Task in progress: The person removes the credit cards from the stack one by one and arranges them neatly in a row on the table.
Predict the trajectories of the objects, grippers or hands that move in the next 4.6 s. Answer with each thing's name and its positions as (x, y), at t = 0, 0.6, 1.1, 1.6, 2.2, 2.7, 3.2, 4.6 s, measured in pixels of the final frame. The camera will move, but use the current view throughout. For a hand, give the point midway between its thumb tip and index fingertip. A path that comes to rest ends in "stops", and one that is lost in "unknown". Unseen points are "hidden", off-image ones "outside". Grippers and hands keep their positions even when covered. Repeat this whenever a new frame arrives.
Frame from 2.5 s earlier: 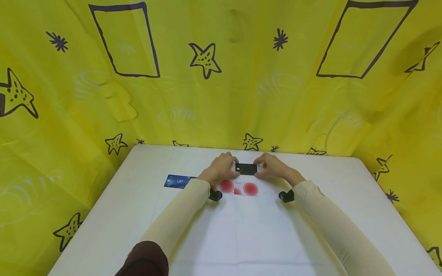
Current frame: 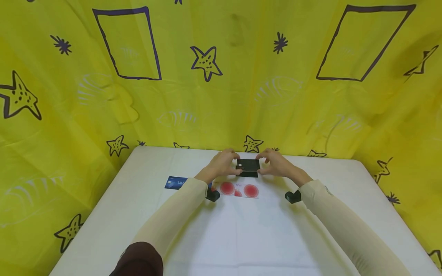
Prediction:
black credit card: (248, 165) (253, 168) (257, 171) (263, 175) (270, 179) (273, 184) (273, 188) (271, 192)
left hand: (244, 166) (248, 170) (252, 173) (258, 175) (265, 180) (267, 184) (268, 189) (266, 192)
right hand: (261, 167) (265, 170) (270, 173) (277, 176) (284, 181) (287, 186) (287, 191) (284, 194)

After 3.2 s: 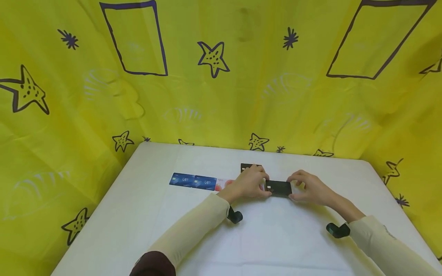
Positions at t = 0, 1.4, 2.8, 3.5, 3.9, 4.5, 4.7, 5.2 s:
left hand: (273, 189) (271, 191) (270, 191) (272, 191) (274, 189) (274, 185) (273, 184) (269, 180)
right hand: (293, 190) (290, 194) (290, 194) (289, 192) (289, 191) (289, 185) (289, 182) (285, 178)

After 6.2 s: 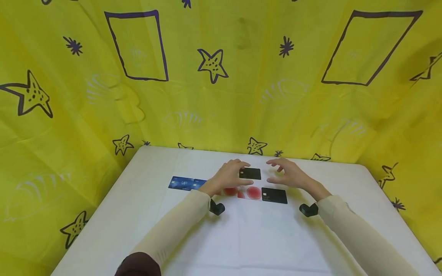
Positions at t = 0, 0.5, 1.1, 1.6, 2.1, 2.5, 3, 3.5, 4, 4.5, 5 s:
right hand: (270, 172) (263, 172) (261, 173) (261, 175) (261, 175) (261, 175) (261, 176) (261, 176) (261, 175) (263, 172) (268, 172)

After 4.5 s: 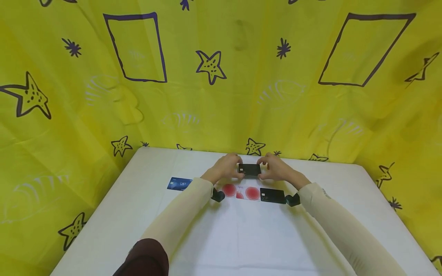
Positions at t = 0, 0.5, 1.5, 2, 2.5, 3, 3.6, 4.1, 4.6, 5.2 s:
black credit card: (250, 169) (254, 169) (270, 176) (280, 180) (287, 185) (292, 190) (296, 194) (296, 197) stops
left hand: (246, 172) (250, 172) (267, 178) (275, 182) (282, 187) (288, 192) (292, 195) (292, 198) stops
right hand: (261, 172) (266, 172) (283, 179) (293, 184) (300, 188) (307, 193) (311, 197) (311, 200) stops

